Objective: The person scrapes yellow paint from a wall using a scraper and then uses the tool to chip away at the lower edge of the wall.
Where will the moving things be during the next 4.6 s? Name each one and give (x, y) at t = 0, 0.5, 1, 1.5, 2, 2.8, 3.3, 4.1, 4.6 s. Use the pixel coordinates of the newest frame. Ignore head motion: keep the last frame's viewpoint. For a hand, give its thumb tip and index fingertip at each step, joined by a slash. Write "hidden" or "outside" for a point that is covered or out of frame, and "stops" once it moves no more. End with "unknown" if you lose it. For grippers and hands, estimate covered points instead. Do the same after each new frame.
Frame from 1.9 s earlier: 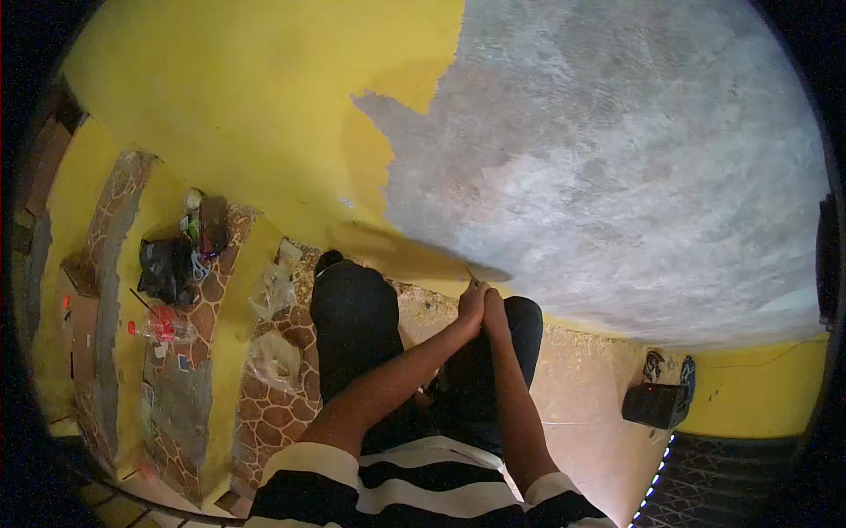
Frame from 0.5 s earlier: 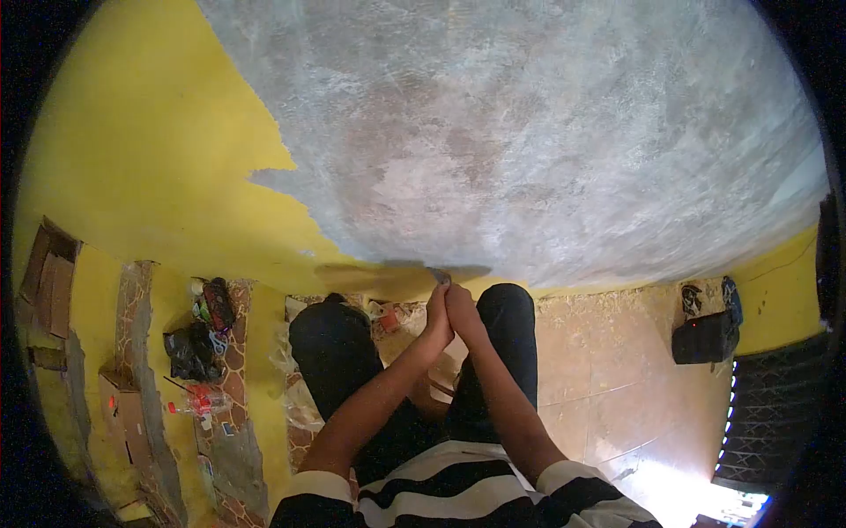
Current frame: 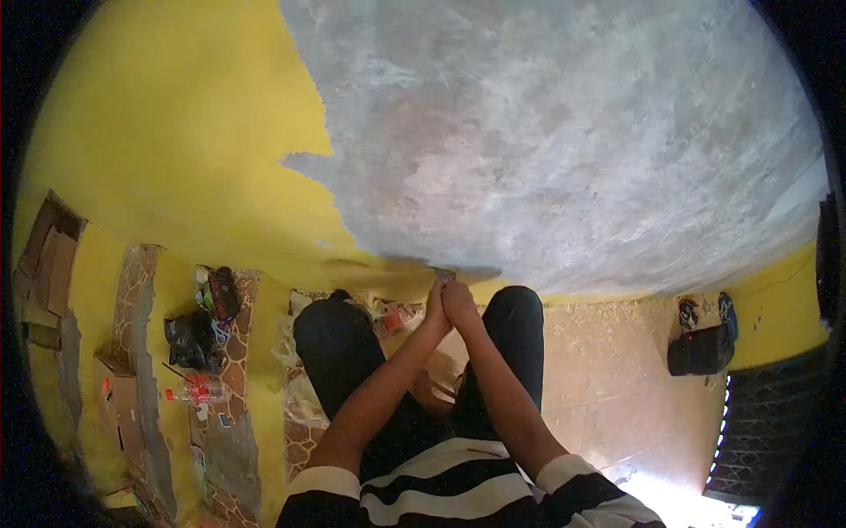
metal paint scraper: (446, 276) (455, 274) (453, 275) (447, 277) (457, 274) (450, 278) (453, 276) (458, 274) (462, 272)
right hand: (446, 287)/(447, 291) (453, 288)/(457, 293) (451, 287)/(456, 288) (447, 290)/(451, 289) (459, 290)/(461, 289) (447, 287)/(451, 287) (459, 286)/(461, 290) stops

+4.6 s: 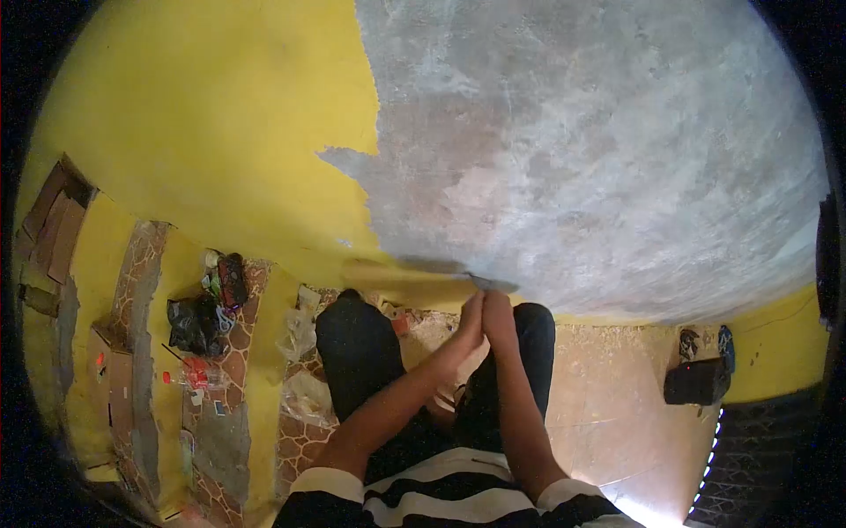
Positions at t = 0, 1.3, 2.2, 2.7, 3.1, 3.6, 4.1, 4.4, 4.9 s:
left hand: (479, 290)/(490, 293) (520, 294)/(504, 289) (503, 294)/(496, 295) stops
right hand: (482, 294)/(480, 298) (499, 300)/(493, 297) (493, 302)/(487, 301) (493, 305)/(491, 304) (498, 298)/(490, 298) (492, 301)/(489, 302) stops

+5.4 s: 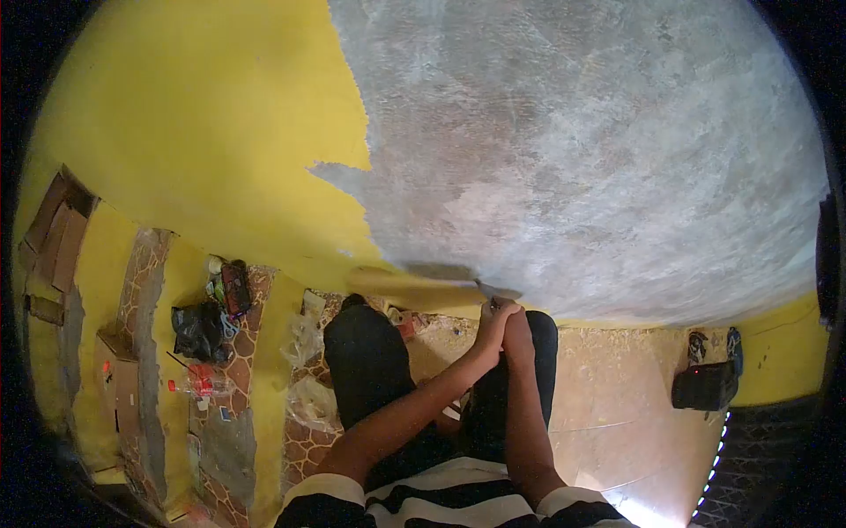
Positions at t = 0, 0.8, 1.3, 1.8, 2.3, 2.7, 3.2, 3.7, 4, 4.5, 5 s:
metal paint scraper: (490, 296) (509, 305) (519, 304) (520, 309) (520, 311) (520, 311) (520, 312) (530, 308) (527, 310) (524, 311) (586, 333)
left hand: (512, 305)/(504, 301) (531, 322)/(512, 313) (544, 336)/(516, 310) (532, 363)/(518, 326) (530, 363)/(521, 326) (530, 366)/(520, 328) (529, 366)/(518, 329) (532, 356)/(520, 315) (528, 346)/(517, 330) (525, 337)/(515, 333) (549, 382)/(551, 355)
right hand: (497, 319)/(499, 311) (507, 325)/(512, 309) (517, 323)/(524, 301) (518, 324)/(525, 307) (518, 324)/(527, 308) (519, 326)/(528, 309) (520, 327)/(529, 310) (528, 325)/(534, 309) (529, 324)/(533, 311) (524, 322)/(529, 320) (584, 342)/(581, 330)

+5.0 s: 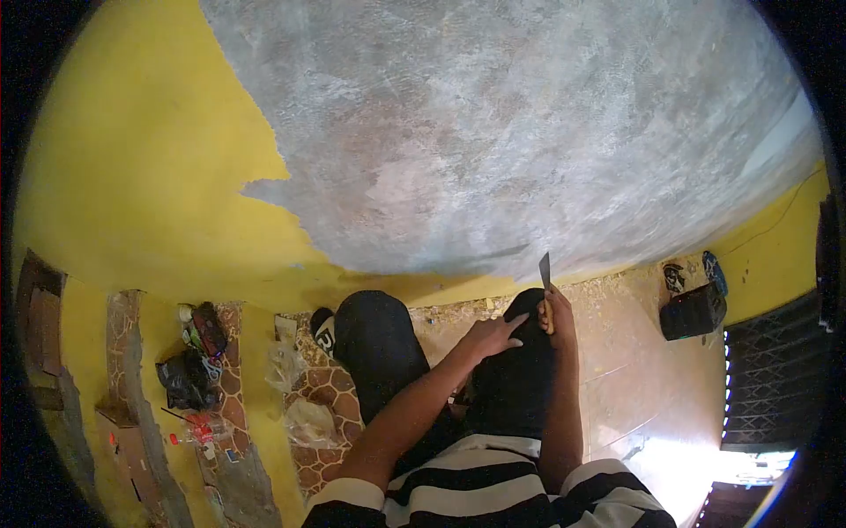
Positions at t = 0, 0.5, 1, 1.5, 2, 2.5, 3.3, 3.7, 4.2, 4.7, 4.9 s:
metal paint scraper: (546, 285) (475, 315) (451, 298) (439, 280) (429, 284) (436, 284) (438, 279) (432, 281) (433, 281) (424, 282) (432, 281)
left hand: (523, 342)/(518, 316) (480, 356)/(470, 333) (468, 352)/(448, 331) (455, 295)/(458, 296) (449, 298)/(441, 293) (451, 298)/(443, 300) (455, 301)/(439, 300) (450, 303)/(436, 305) (449, 298)/(443, 300) (442, 297)/(432, 302) (446, 297)/(435, 302)
right hand: (546, 294)/(541, 284) (481, 325)/(477, 314) (452, 306)/(450, 296) (438, 285)/(436, 278) (428, 291)/(431, 282) (430, 294)/(434, 282) (430, 295)/(435, 279) (431, 294)/(432, 282) (430, 292)/(430, 281) (421, 284)/(419, 275) (425, 288)/(424, 277)

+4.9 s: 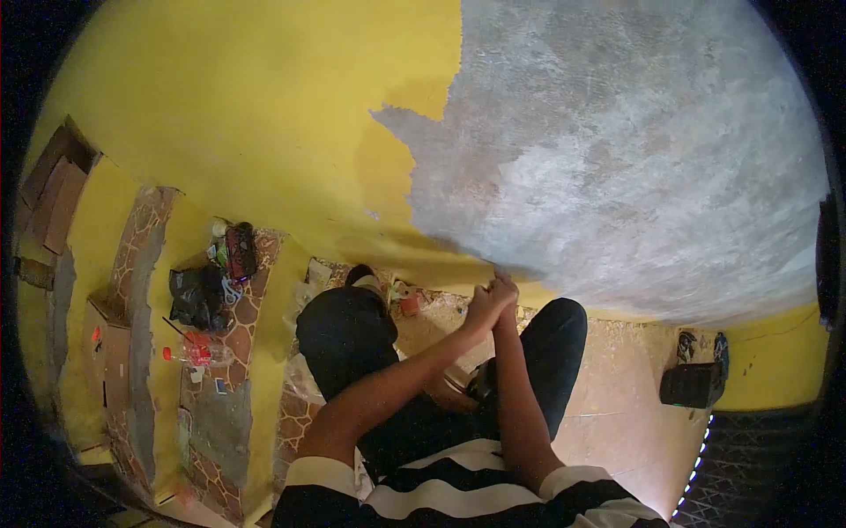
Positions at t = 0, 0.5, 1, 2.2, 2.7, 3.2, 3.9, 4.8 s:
left hand: (511, 292)/(493, 293) (515, 290)/(496, 290) (522, 294)/(494, 288) (523, 304)/(497, 299) (521, 297)/(500, 298) (521, 289)/(504, 293) (532, 294)/(510, 291) (526, 293)/(506, 293)

